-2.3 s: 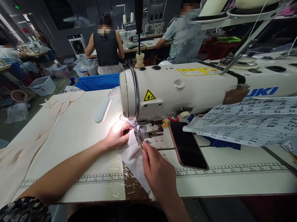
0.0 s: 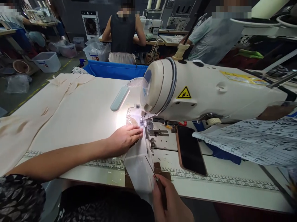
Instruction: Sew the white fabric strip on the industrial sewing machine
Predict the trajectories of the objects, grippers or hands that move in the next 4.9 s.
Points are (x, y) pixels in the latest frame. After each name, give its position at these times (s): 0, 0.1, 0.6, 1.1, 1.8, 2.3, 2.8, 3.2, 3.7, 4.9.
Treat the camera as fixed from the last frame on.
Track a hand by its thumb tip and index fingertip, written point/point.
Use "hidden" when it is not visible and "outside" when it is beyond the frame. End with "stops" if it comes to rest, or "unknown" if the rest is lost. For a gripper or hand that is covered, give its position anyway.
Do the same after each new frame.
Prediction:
white fabric piece: (138, 162) (139, 162) (140, 163) (142, 162) (143, 163) (143, 156) (141, 148) (137, 145) (134, 127) (131, 121)
wooden-handled awl: hidden (156, 178) (155, 170) (154, 168) (158, 170) (155, 164) (150, 155) (149, 154) (161, 160) (161, 159)
left hand: (135, 138)/(143, 135) (135, 139)/(143, 135) (138, 144)/(144, 134) (140, 148)/(144, 136) (137, 150)/(143, 138) (138, 148)/(144, 136) (137, 140)/(141, 134) (137, 133)/(139, 132) (139, 145)/(141, 141) (141, 145)/(141, 139)

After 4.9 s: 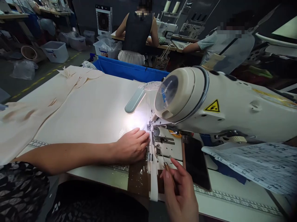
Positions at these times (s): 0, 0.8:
wooden-handled awl: (167, 168) (149, 162)
left hand: (147, 149)/(146, 144) (145, 142)/(140, 143)
right hand: (166, 170)/(168, 160) (146, 156)/(145, 148)

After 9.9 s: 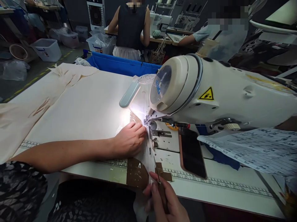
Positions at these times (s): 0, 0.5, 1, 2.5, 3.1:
white fabric piece: (147, 162) (151, 172) (146, 162) (144, 144) (144, 143)
left hand: (143, 143)/(139, 140) (143, 133)/(140, 133) (144, 125)/(140, 127) (145, 126)/(142, 127) (147, 125)/(142, 127)

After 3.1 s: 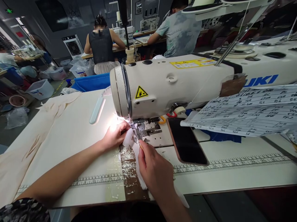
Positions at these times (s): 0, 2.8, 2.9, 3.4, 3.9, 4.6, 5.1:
white fabric piece: (134, 149) (141, 183) (141, 183) (140, 175) (137, 169) (133, 165) (128, 168)
wooden-handled awl: (139, 144) (156, 175) (156, 175) (150, 163) (147, 155) (142, 157) (128, 177)
left hand: (131, 130)/(128, 133) (128, 139)/(133, 141) (128, 139)/(133, 141) (127, 138)/(131, 140) (127, 139)/(132, 139) (125, 140)/(130, 137) (130, 132)/(131, 134)
right hand: (145, 147)/(140, 141) (151, 178)/(149, 171) (148, 177)/(146, 169) (144, 165)/(142, 160) (142, 156)/(140, 152) (137, 160)/(134, 153) (135, 184)/(122, 175)

